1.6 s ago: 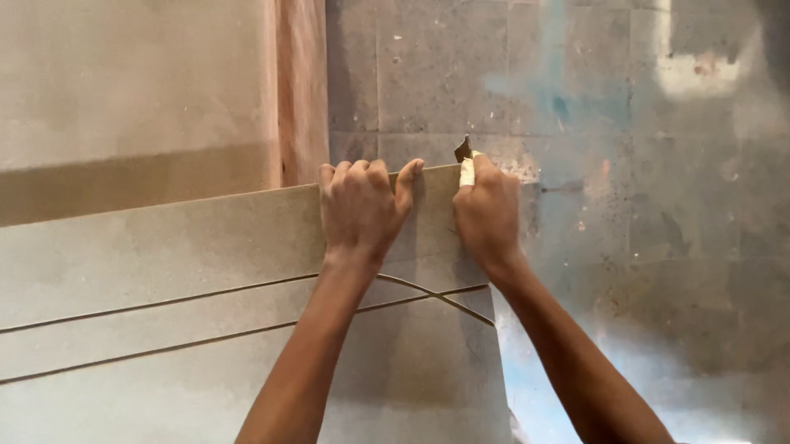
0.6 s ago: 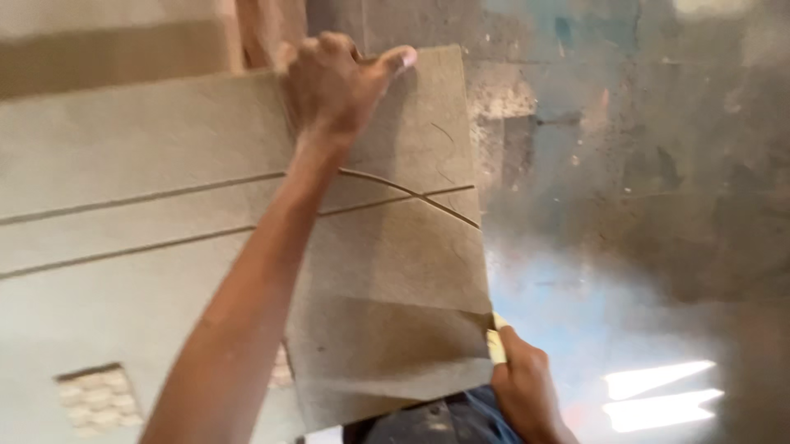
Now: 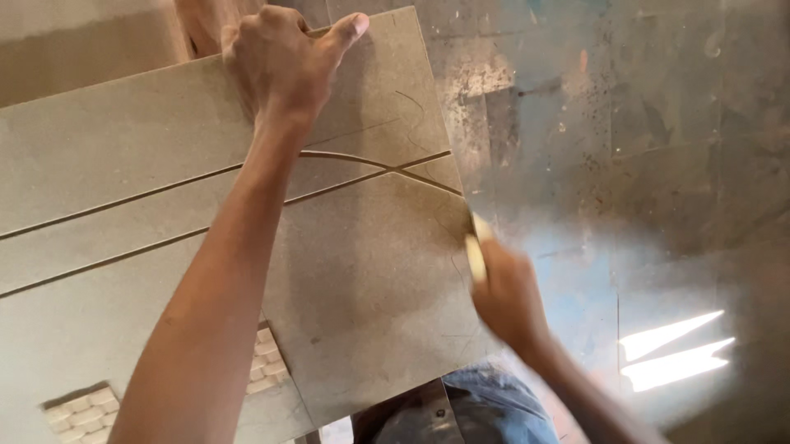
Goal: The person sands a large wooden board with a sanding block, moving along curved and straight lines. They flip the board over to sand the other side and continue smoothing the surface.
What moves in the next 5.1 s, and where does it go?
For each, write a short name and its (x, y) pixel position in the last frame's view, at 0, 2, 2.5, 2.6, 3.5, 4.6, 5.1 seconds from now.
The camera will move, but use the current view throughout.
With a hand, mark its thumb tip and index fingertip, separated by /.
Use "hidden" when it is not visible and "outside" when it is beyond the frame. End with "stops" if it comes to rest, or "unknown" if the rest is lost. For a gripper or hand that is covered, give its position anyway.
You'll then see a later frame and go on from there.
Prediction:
folded brown sandpaper: (470, 224) (529, 327) (452, 239) (457, 252) hidden hidden (473, 304)
right hand: (486, 273)/(479, 262) (547, 363)/(527, 339) (464, 264)/(453, 245) (460, 245)/(449, 224) (411, 101)/(416, 69) (408, 225)/(454, 181) (450, 356)/(483, 305)

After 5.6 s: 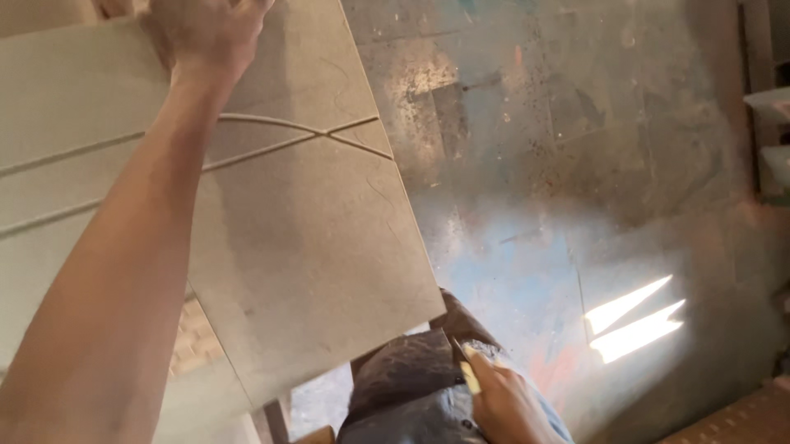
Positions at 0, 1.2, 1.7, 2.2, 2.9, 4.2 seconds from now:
folded brown sandpaper: (459, 353) (492, 198) (426, 157) (356, 131) (348, 162) (294, 125)
right hand: (472, 359)/(464, 329) (515, 182)/(484, 167) (452, 146)/(412, 130) (382, 101)/(341, 106) (281, 57)/(252, 64) (269, 70)/(232, 65)

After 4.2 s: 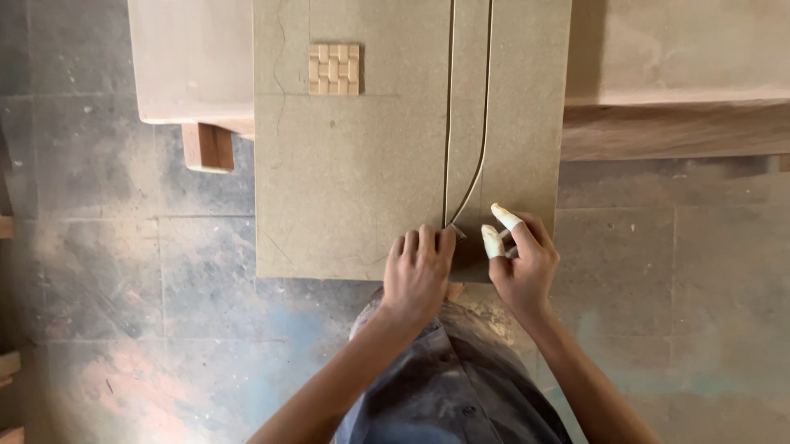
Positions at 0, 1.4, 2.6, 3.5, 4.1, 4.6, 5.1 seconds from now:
folded brown sandpaper: (453, 232) (427, 258) (444, 228) (470, 161) (467, 185) (464, 172) (467, 146)
left hand: (431, 281)/(431, 246) (416, 300)/(408, 265) (423, 274)/(419, 246) (453, 180)/(451, 159) (448, 212)/(451, 177) (458, 187)/(445, 192) (459, 166)/(448, 170)

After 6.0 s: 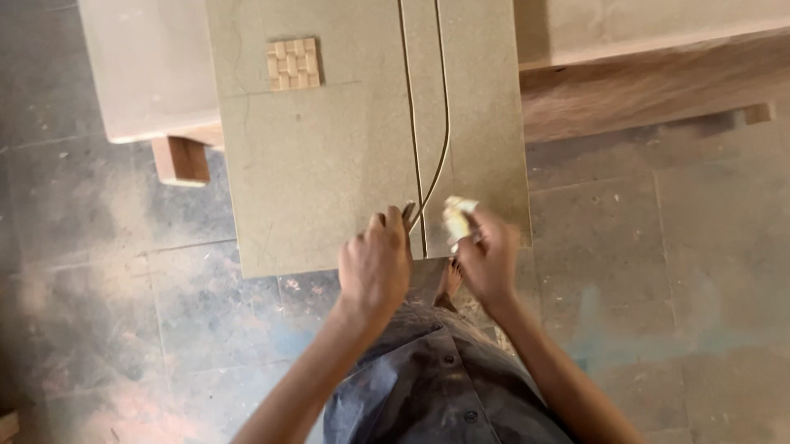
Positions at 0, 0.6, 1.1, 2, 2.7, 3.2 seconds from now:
folded brown sandpaper: (409, 215) (407, 202) (411, 217) (415, 159) (430, 98) (434, 140)
left hand: (412, 234)/(400, 228) (369, 207)/(379, 189) (382, 141)/(372, 105) (379, 135)/(380, 104) stops
right hand: (460, 225)/(454, 202) (397, 204)/(409, 203) (402, 221)/(408, 230) (416, 152)/(421, 150) (440, 117)/(436, 114) (441, 163)/(441, 149)

